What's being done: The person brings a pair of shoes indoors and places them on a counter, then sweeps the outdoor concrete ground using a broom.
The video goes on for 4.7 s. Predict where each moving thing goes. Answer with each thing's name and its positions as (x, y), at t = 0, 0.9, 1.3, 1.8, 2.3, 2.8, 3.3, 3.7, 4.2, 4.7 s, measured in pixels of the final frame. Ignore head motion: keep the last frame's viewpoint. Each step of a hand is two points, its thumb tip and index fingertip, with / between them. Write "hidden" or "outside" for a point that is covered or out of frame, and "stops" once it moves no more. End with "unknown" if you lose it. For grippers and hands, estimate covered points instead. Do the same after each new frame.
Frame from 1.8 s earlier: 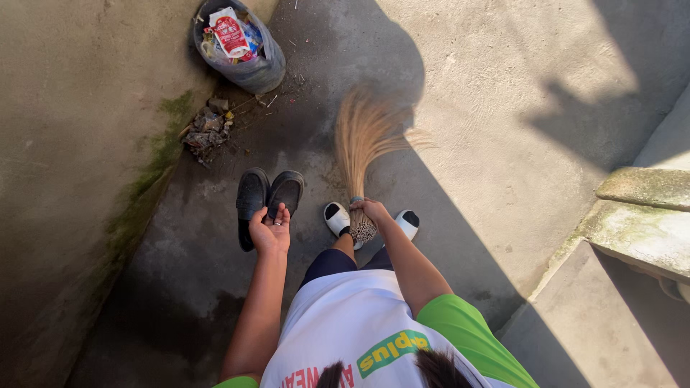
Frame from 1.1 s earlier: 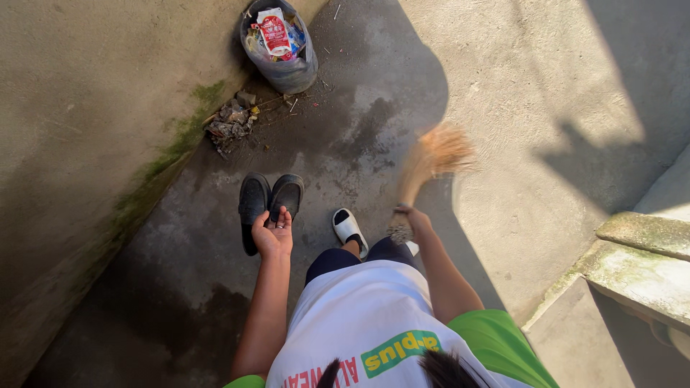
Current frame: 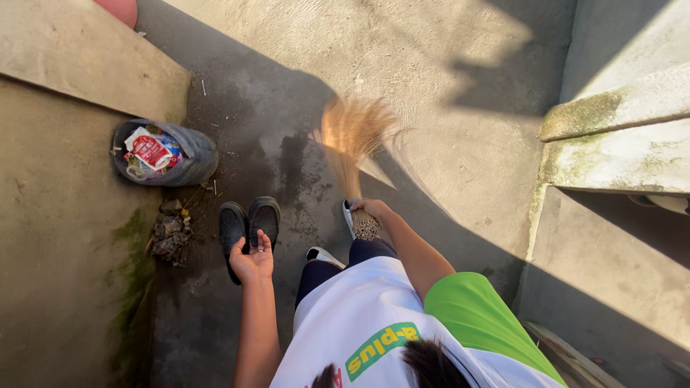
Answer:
pair of black loafers: (248, 230) (374, 236) (477, 295) (530, 330) (576, 318) outside outside outside outside outside
stick broom: (349, 167) outside outside outside outside outside hidden hidden hidden hidden
left hand: (242, 238)/(249, 235) (365, 239)/(367, 237) (475, 297)/(465, 290) (531, 331)/(521, 322) (577, 317)/(568, 312) outside/(681, 294) outside outside outside outside
right hand: (355, 206)/(355, 212) outside outside outside outside outside/(685, 385) outside outside outside outside

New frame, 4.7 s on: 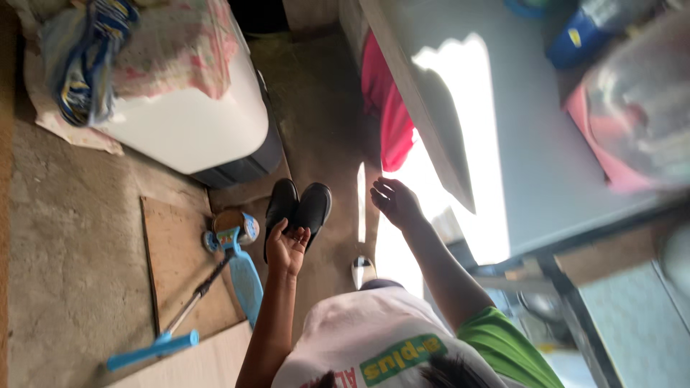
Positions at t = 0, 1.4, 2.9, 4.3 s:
pair of black loafers: (296, 213) outside outside outside
left hand: (284, 220)/(288, 224) outside outside outside
right hand: (389, 183)/(382, 183) outside outside outside

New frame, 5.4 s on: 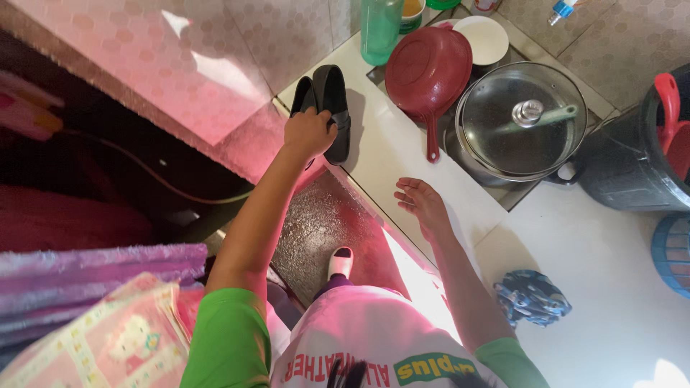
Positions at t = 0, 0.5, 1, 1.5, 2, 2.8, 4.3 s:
pair of black loafers: (321, 114) (281, 136) (299, 118) (329, 95) (339, 110) hidden hidden
blue patterned cloth: (532, 297) (532, 297) (532, 297) (532, 297) (532, 297) (549, 303) outside
left hand: (335, 126)/(325, 122) (252, 116)/(268, 117) (303, 120)/(299, 124) (328, 108)/(322, 99) (433, 186)/(433, 168) (585, 324)/(611, 318) outside
right hand: (407, 189)/(401, 182) (371, 171)/(366, 166) (369, 173)/(363, 169) (393, 189)/(389, 183) (456, 249)/(454, 238) outside outside

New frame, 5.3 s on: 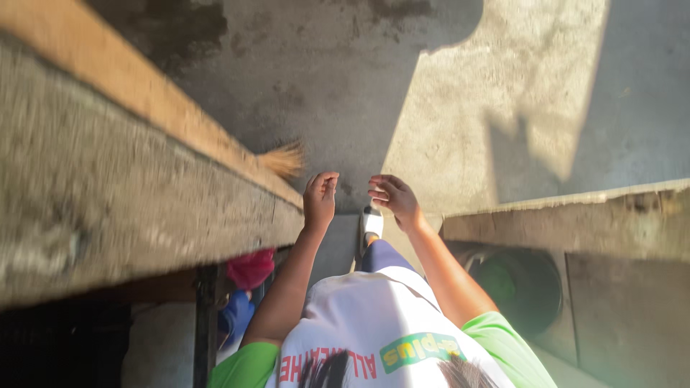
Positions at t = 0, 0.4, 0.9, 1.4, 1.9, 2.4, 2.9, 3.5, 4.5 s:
stick broom: (278, 162) (278, 162) (278, 162) (264, 153) (226, 101) outside outside outside outside
left hand: (335, 178)/(336, 175) (302, 90)/(307, 90) (263, 125)/(256, 127) (264, 159)/(246, 164) (229, 102)/(217, 111) outside/(256, 2) outside outside outside
right hand: (382, 182)/(375, 178) (355, 75)/(348, 76) (288, 45)/(284, 52) (241, 53)/(240, 61) (233, 5)/(231, 16) outside outside outside outside

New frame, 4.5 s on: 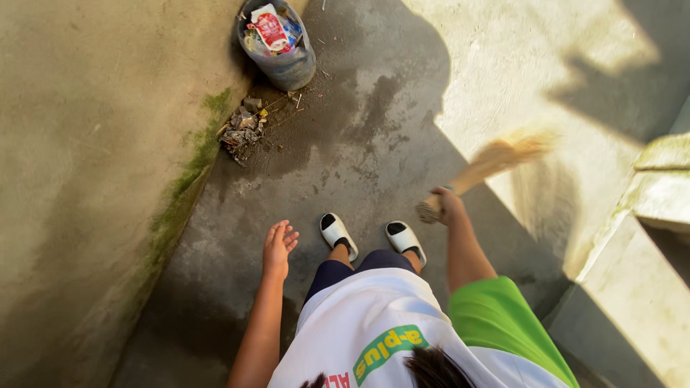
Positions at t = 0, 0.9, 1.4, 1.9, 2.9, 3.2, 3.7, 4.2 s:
stick broom: (480, 169) (447, 115) (490, 57) (413, 56) (418, 41) (426, 25) (358, 34) outside
left hand: (282, 225)/(287, 222) (279, 152)/(285, 153) (306, 98)/(312, 102) (301, 111)/(305, 114) (343, 51)/(349, 53) (327, 54)/(333, 57) (275, 80)/(281, 85) (269, 67)/(273, 75)
right hand: (432, 187)/(433, 193) (420, 135)/(421, 144) (489, 108)/(496, 106) (416, 98)/(418, 95) (414, 80)/(417, 80) (460, 70)/(465, 70) (373, 64)/(374, 66) (371, 11)/(392, 6)

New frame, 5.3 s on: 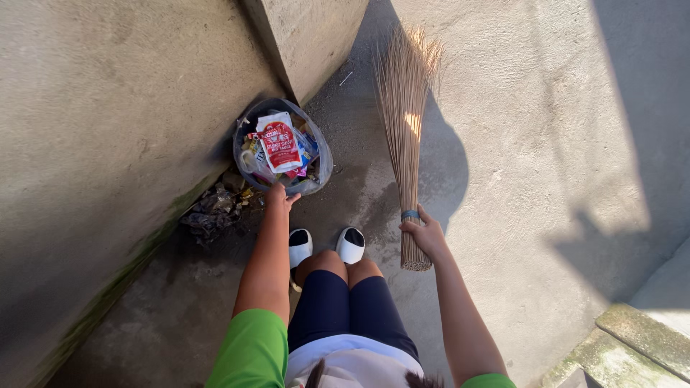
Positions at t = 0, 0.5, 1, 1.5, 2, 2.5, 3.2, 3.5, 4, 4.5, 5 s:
stick broom: (406, 151) (367, 229) (404, 247) (386, 347) (274, 366) (330, 276) (360, 306) (285, 350) (325, 325) (395, 337) (307, 322)
plastic trash bin full of wrappers: (282, 149) (273, 235) (222, 327) (184, 377) outside outside outside outside outside outside outside
left hand: (280, 179)/(280, 182) (273, 257)/(280, 255) (234, 340)/(253, 330) (202, 375)/(228, 371) outside/(216, 377) outside outside outside outside outside outside/(219, 379)
right hand: (401, 227)/(419, 204) (408, 311)/(410, 272) (386, 301)/(390, 288) outside outside (315, 318)/(319, 306) (349, 359)/(354, 344) outside/(322, 383) (321, 371)/(324, 362) outside/(417, 379) (340, 381)/(342, 349)

